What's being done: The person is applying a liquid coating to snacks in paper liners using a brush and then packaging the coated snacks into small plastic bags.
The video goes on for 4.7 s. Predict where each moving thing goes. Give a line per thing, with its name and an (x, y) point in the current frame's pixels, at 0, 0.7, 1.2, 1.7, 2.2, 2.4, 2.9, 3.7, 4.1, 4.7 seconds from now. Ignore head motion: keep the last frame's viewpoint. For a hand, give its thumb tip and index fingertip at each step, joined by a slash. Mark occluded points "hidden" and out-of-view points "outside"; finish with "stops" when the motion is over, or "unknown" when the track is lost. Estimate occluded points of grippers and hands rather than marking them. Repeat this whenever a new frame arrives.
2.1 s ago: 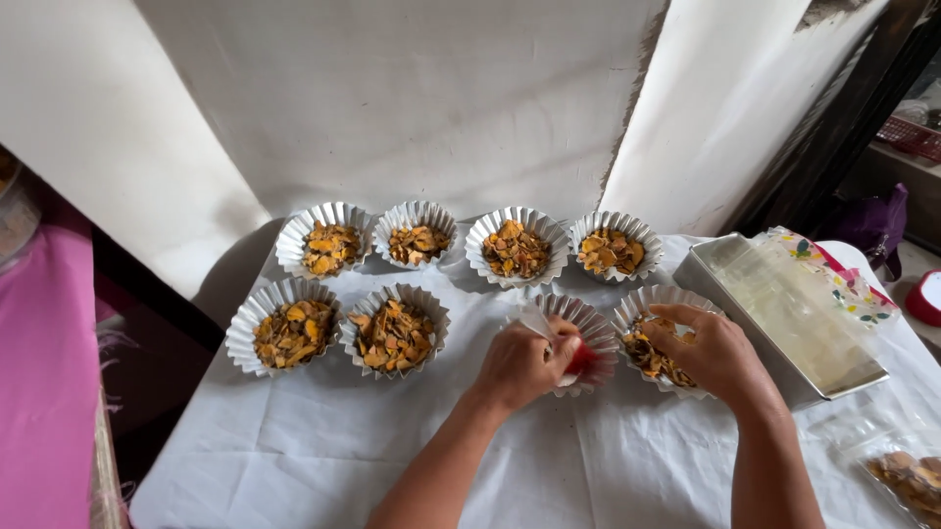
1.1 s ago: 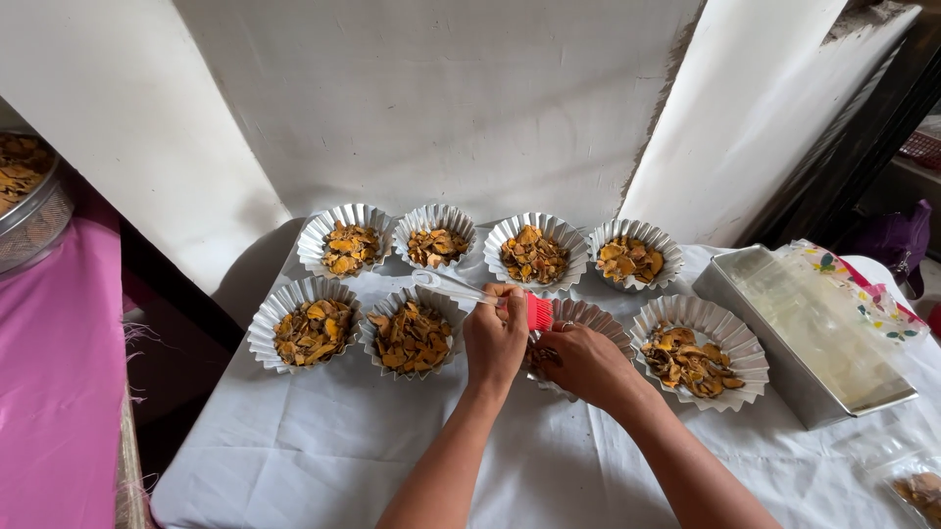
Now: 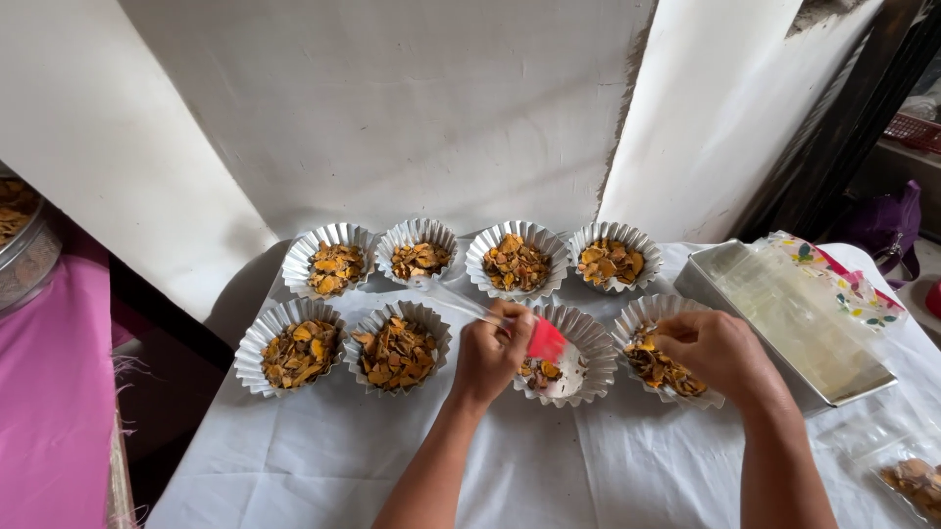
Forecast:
red silicone brush with clear handle: (493, 317) (519, 331) (476, 310) (454, 309) (460, 309) (460, 310) (472, 316) (532, 338) (457, 308) (454, 312)
left hand: (532, 322)/(533, 328) (553, 338)/(549, 336) (513, 311)/(515, 312) (490, 298)/(489, 292) (496, 300)/(495, 296) (500, 300)/(503, 299) (511, 307)/(514, 308) (559, 343)/(556, 351) (498, 299)/(506, 299) (478, 293)/(489, 298)
right hand: (658, 342)/(656, 334) (659, 331)/(654, 323) (652, 323)/(651, 314) (522, 381)/(533, 344) (542, 366)/(544, 360) (549, 345)/(547, 337) (581, 321)/(579, 316) (656, 331)/(655, 320) (534, 368)/(543, 347) (526, 368)/(522, 360)

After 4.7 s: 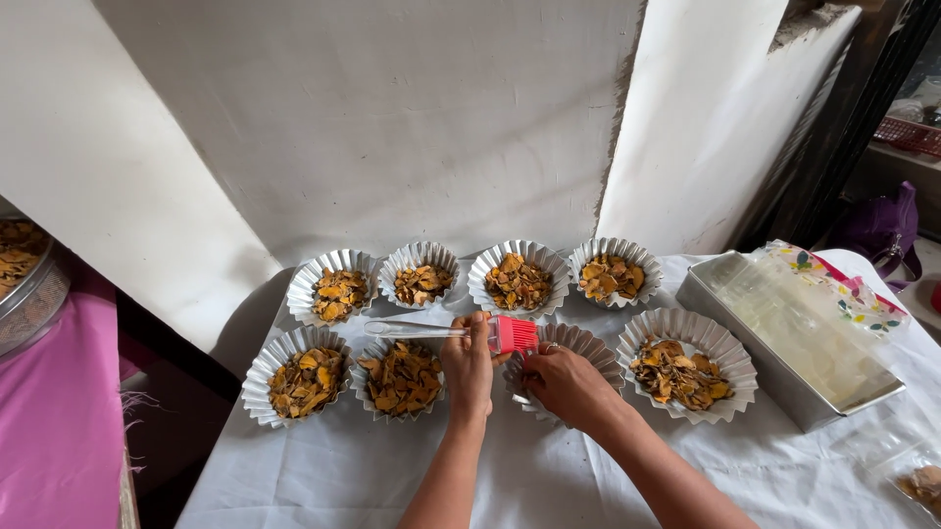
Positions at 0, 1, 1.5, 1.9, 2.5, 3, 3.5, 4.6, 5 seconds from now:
left hand: (479, 312)/(490, 316) (507, 316)/(515, 322) (507, 321)/(514, 327) (494, 315)/(502, 317) (494, 314)/(502, 318) (494, 315)/(504, 319) (493, 317)/(503, 322) (485, 314)/(493, 318) (487, 314)/(495, 318)
right hand: (530, 385)/(526, 377) (610, 332)/(609, 330) (679, 344)/(686, 333) (550, 393)/(555, 371) (531, 395)/(526, 390) (555, 354)/(552, 345) (656, 349)/(659, 345) (531, 393)/(533, 390) (533, 388)/(539, 390)

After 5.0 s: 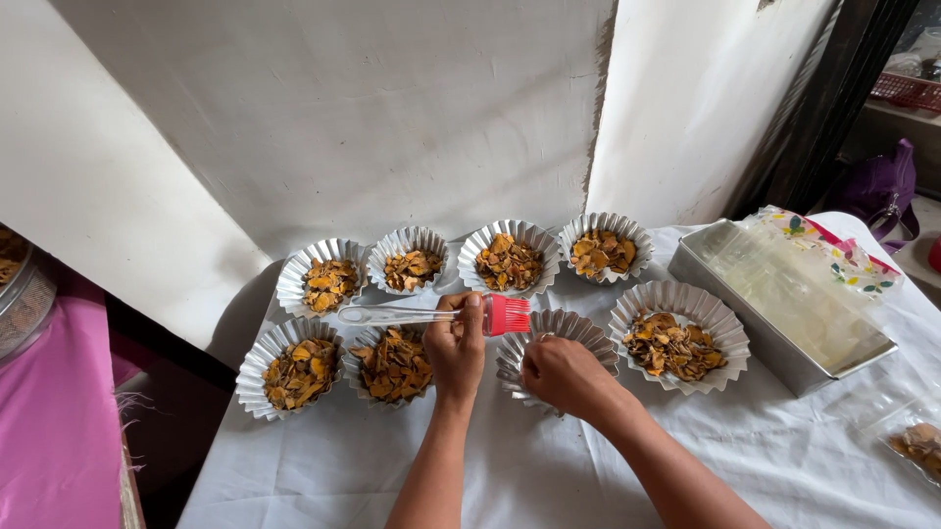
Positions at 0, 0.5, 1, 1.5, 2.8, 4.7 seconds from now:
red silicone brush with clear handle: (438, 314) (436, 318) (400, 305) (373, 296) (372, 334) (372, 334)
fluted metal tin: (557, 361) (557, 361) (557, 361) (557, 361) (557, 361) (837, 471)
small clear plastic bag: hidden hidden hidden hidden (656, 327) (828, 192)
left hand: (475, 300)/(483, 303) (469, 301)/(478, 302) (353, 272)/(364, 287) (377, 309)/(343, 298) (606, 360)/(581, 307) (799, 453)/(783, 413)
right hand: (527, 371)/(532, 373) (627, 322)/(629, 302) (639, 327)/(637, 314) (647, 326)/(648, 313) (687, 300)/(682, 292) (754, 273)/(885, 88)

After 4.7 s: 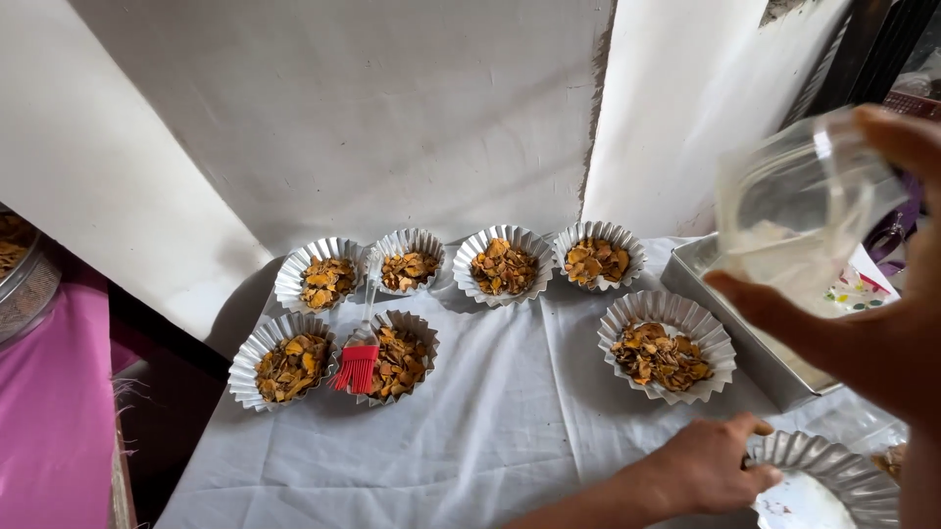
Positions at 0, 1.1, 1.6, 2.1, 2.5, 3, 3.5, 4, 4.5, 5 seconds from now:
fluted metal tin: (816, 492) hidden (800, 454) stops
fluted metal tin: (666, 347) (522, 360) (517, 354) (532, 358) stops
small clear plastic bag: (801, 213) (633, 292) (579, 326) (575, 340) (567, 343) (563, 343) (565, 343) (562, 343) (610, 303) (602, 313)
handful of dried orange slices: (662, 357) (505, 378) (517, 370) (540, 364) (507, 341) (509, 336) (525, 339) (534, 343) (596, 300) (607, 318)
left hand: (779, 473)/(768, 431) (506, 411)/(507, 390) (518, 375)/(506, 354) (544, 369)/(537, 342) (538, 344)/(536, 322) (538, 334)/(527, 325) (525, 341)/(528, 303) (520, 348)/(537, 322) (523, 338)/(525, 314) (568, 386)/(542, 336)
right hand: (729, 291)/(857, 113) (606, 326)/(653, 253) (570, 360)/(580, 289) (578, 368)/(581, 304) (563, 383)/(561, 309) (558, 379)/(559, 307) (554, 374)/(563, 305) (553, 370)/(564, 303) (580, 336)/(628, 276) (579, 345)/(613, 282)

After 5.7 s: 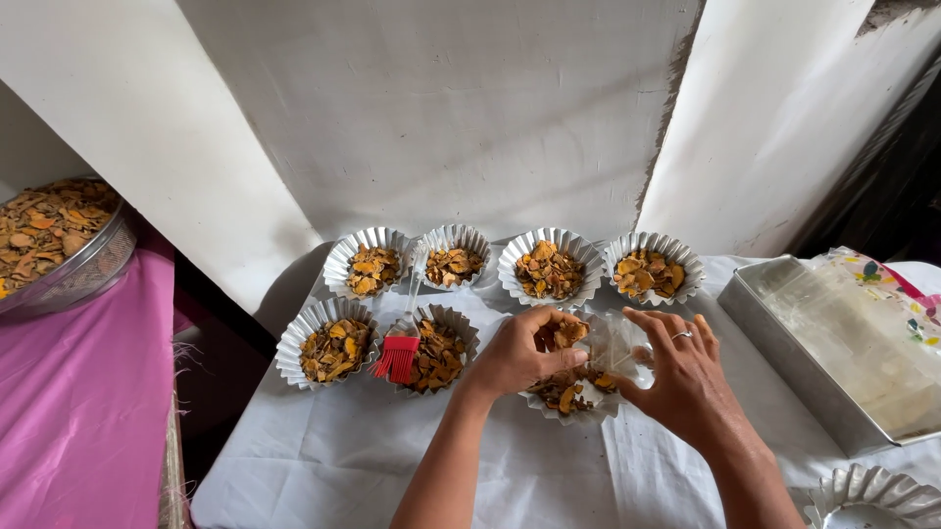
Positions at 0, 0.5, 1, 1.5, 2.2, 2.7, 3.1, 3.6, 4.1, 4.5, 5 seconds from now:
small clear plastic bag: (617, 350) (614, 352) (668, 320) (636, 350) (611, 360) (604, 360) (610, 357) (612, 346) (611, 349) (609, 341) (615, 345)
handful of dried orange slices: (559, 335) (594, 344) (668, 321) (634, 350) (572, 350) (581, 349) (586, 341) (593, 336) (599, 350) (621, 350) (627, 348)
left hand: (586, 354)/(580, 331) (576, 344)/(586, 326) (582, 410)/(559, 370) (580, 382)/(568, 369) (583, 361)/(581, 336) (592, 365)/(583, 332) (592, 348)/(598, 319) (605, 349)/(603, 308) (597, 339)/(591, 331) (619, 379)/(609, 341) (617, 382)/(612, 353)
right hand: (611, 384)/(624, 313) (597, 384)/(618, 315) (630, 348)/(692, 285) (624, 380)/(637, 307) (612, 387)/(610, 317) (615, 384)/(603, 320) (598, 386)/(613, 308) (593, 378)/(617, 305) (591, 386)/(615, 310) (603, 382)/(624, 306) (605, 381)/(623, 304)

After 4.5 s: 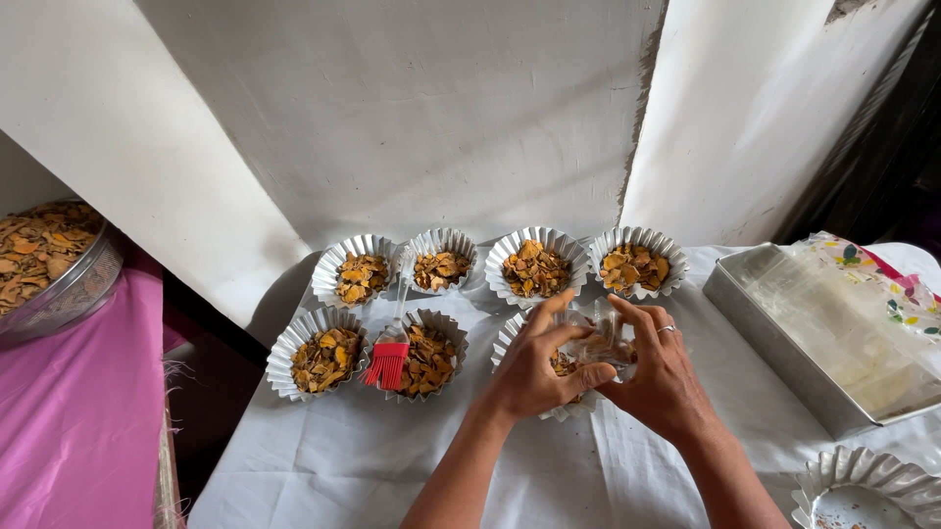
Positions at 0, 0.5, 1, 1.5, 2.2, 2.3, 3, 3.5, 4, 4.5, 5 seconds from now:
small clear plastic bag: (597, 336) (604, 340) (601, 337) (637, 316) (620, 327) (620, 326) (610, 340) (606, 341) (605, 343) (606, 334) (617, 327)
handful of dried orange slices: (610, 345) (616, 343) (617, 341) (651, 322) (638, 328) (638, 327) (623, 341) (618, 341) (609, 342) (602, 331) (611, 326)
left hand: (607, 375)/(597, 337) (605, 378)/(600, 348) (596, 359)/(595, 346) (578, 328)/(580, 311) (586, 390)/(572, 360) (580, 385)/(569, 362) (552, 311)/(545, 297) (577, 323)/(576, 291) (574, 338)/(596, 307) (552, 320)/(556, 277) (547, 401)/(548, 364)
right hand: (593, 378)/(611, 301) (596, 377)/(610, 299) (596, 368)/(610, 312) (619, 349)/(655, 284) (604, 361)/(632, 289) (605, 363)/(631, 289) (595, 375)/(613, 304) (591, 376)/(610, 306) (587, 376)/(613, 304) (589, 370)/(617, 298) (599, 364)/(631, 293)

